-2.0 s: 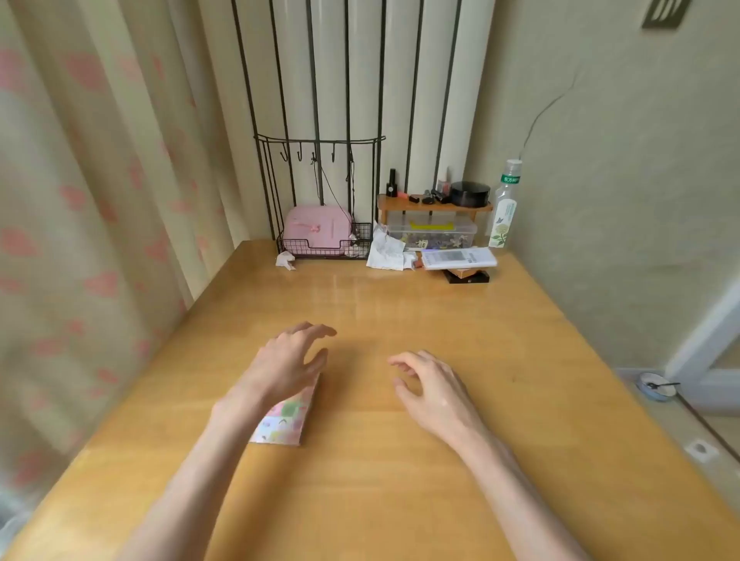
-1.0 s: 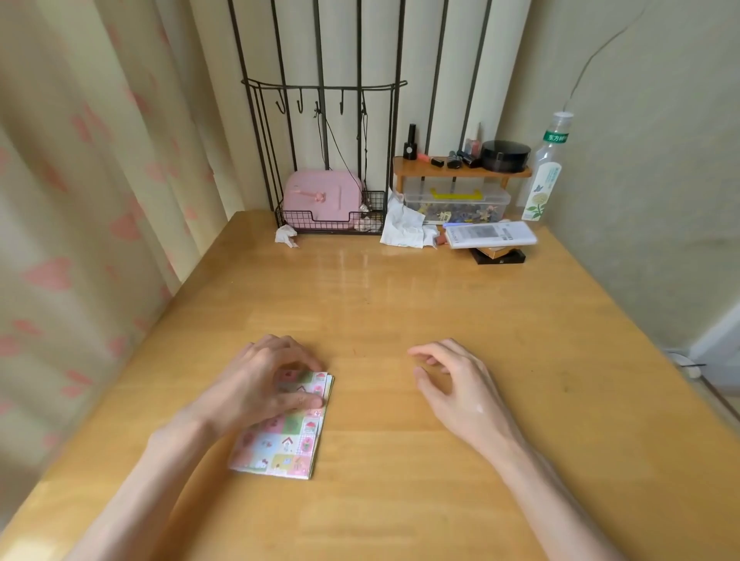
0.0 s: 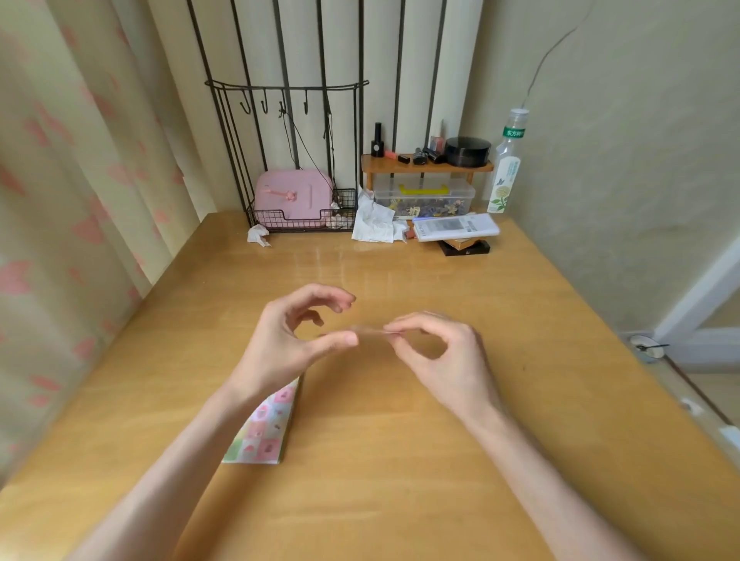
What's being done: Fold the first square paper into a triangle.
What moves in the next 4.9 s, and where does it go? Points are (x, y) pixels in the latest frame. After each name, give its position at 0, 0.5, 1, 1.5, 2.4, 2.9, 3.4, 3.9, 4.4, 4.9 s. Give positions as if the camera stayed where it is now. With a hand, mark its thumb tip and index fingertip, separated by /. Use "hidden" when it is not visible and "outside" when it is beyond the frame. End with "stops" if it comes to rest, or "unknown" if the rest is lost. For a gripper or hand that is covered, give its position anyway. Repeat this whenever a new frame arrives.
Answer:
patterned origami paper with white back: (368, 332) (383, 373) (388, 389) (375, 380) (372, 370) (374, 378) (379, 379) stops
left hand: (359, 339)/(349, 307) (366, 426)/(363, 391) (368, 402)/(376, 394) (347, 394)/(360, 393) (372, 374)/(350, 394) (373, 379)/(348, 401) (375, 385)/(379, 377) (376, 383)/(379, 379) (382, 375)/(377, 383) (382, 380)/(378, 371)
right hand: (395, 338)/(389, 333) (415, 383)/(404, 378) (441, 390)/(404, 374) (411, 396)/(405, 391) (398, 371)/(404, 381) (402, 375)/(399, 376) stops

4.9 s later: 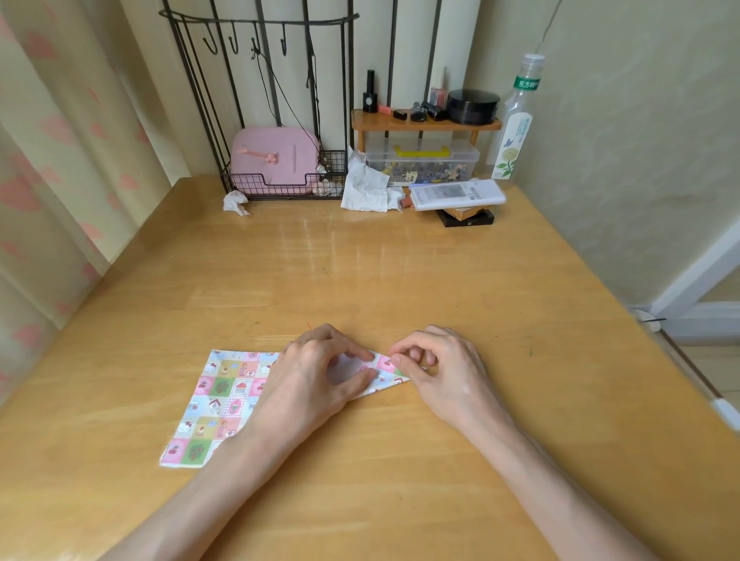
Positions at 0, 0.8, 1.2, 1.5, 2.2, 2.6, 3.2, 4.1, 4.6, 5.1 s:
left hand: (373, 370)/(368, 359) (375, 369)/(380, 357) (375, 369)/(380, 357) (374, 369)/(379, 357) (375, 370)/(378, 356) (375, 369)/(380, 356) (374, 369)/(377, 357) (379, 385)/(380, 362) (369, 391)/(380, 360) (359, 399)/(371, 364)
right hand: (396, 359)/(392, 361) (424, 331)/(414, 336) (399, 362)/(403, 344) (397, 361)/(401, 345) (411, 357)/(404, 344) (399, 358)/(404, 345) (385, 367)/(400, 345) (379, 373)/(385, 371) (360, 380)/(384, 370) (354, 384)/(383, 370)

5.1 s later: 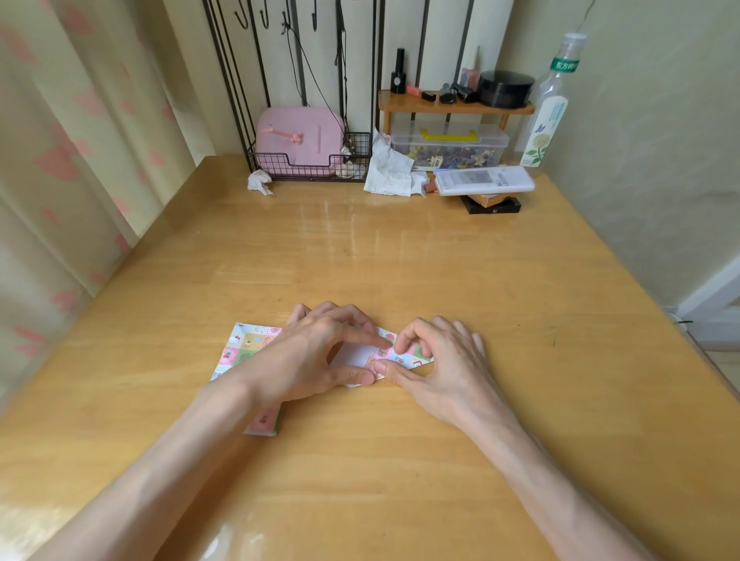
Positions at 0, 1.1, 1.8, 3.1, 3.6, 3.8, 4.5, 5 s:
patterned origami paper with white back: (379, 355) (375, 355) (372, 357) (386, 356) (387, 357) (387, 358) (388, 360) (397, 363)
left hand: (378, 379)/(391, 346) (354, 372)/(378, 334) (341, 364)/(376, 334) (383, 380)/(390, 352) (383, 380)/(391, 352) (381, 381)/(390, 352) (332, 360)/(385, 349) (368, 380)/(386, 373)
right hand: (374, 363)/(403, 352) (357, 373)/(391, 355) (347, 381)/(383, 355) (396, 353)/(408, 321) (428, 350)/(422, 330) (436, 351)/(426, 333) (405, 363)/(409, 356) (405, 358)/(410, 351)

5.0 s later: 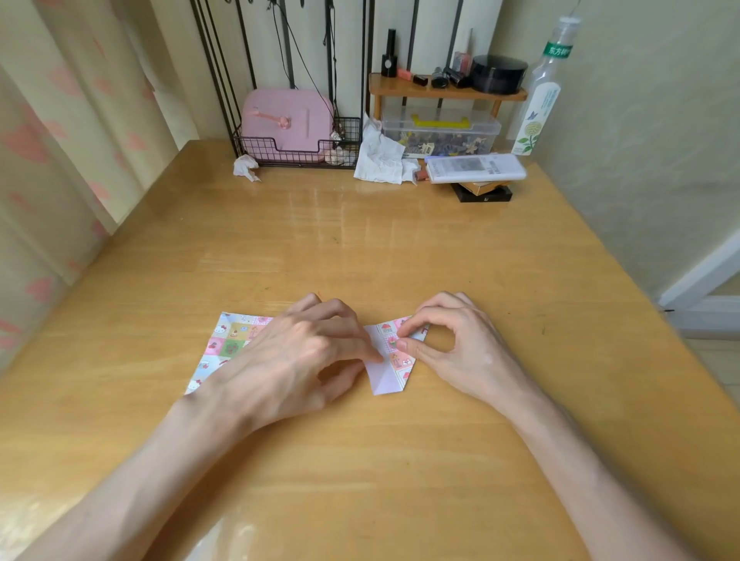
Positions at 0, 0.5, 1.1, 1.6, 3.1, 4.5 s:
patterned origami paper with white back: (388, 352) (391, 350) (379, 333) stops
left hand: (359, 368)/(377, 361) (389, 381)/(388, 378) (378, 351)/(375, 352) (377, 344)/(370, 352) (376, 350)/(366, 342) (380, 352)/(365, 340)
right hand: (396, 346)/(401, 339) (390, 366)/(394, 344) (390, 347)/(390, 343) (385, 352)/(385, 351) (376, 368)/(386, 351) (374, 360)/(381, 344)

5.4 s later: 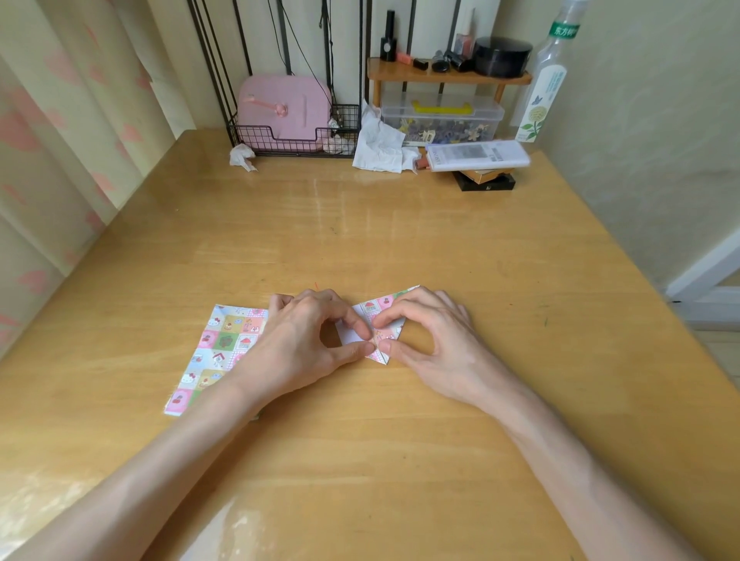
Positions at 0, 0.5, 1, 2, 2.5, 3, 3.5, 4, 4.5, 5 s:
left hand: (377, 342)/(366, 334) (376, 341)/(365, 335) (371, 341)/(353, 325) (371, 345)/(351, 338) (356, 340)/(354, 330) (350, 332)/(354, 333) (349, 333)/(357, 332) (353, 337)/(358, 336) (368, 339)/(357, 331) (367, 346)/(368, 328)
right hand: (378, 339)/(376, 326) (366, 351)/(372, 323) (366, 349)/(369, 315) (362, 349)/(366, 312) (359, 347)/(365, 311) (353, 345)/(367, 306) (352, 341)/(365, 302) (352, 345)/(362, 310) (359, 344)/(367, 305) (409, 306)/(413, 321)

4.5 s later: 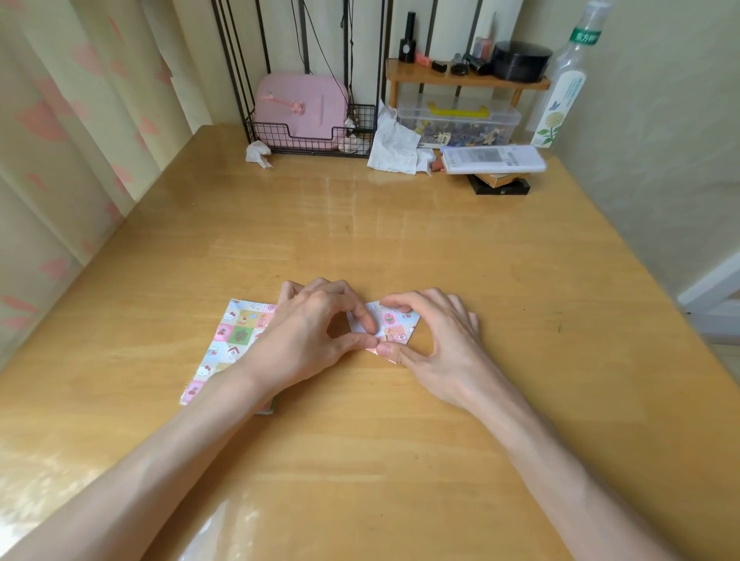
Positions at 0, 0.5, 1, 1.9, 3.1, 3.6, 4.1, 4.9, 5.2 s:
patterned origami paper with white back: (385, 324) (388, 323) (386, 321) (393, 310) stops
left hand: (382, 338)/(370, 330) (381, 345)/(382, 327) (378, 355)/(387, 331) (388, 346)/(387, 346) (388, 330)/(347, 341) (390, 331)/(349, 343) (390, 339)/(355, 312) (392, 337)/(383, 320) (394, 337)/(395, 319)
right hand: (373, 343)/(381, 304) (424, 307)/(427, 322) (405, 312)/(406, 314) (427, 333)/(405, 332) (410, 320)/(425, 337) (407, 326)/(429, 340) (407, 325)/(429, 338) (394, 326)/(406, 321) (393, 329)/(402, 325)

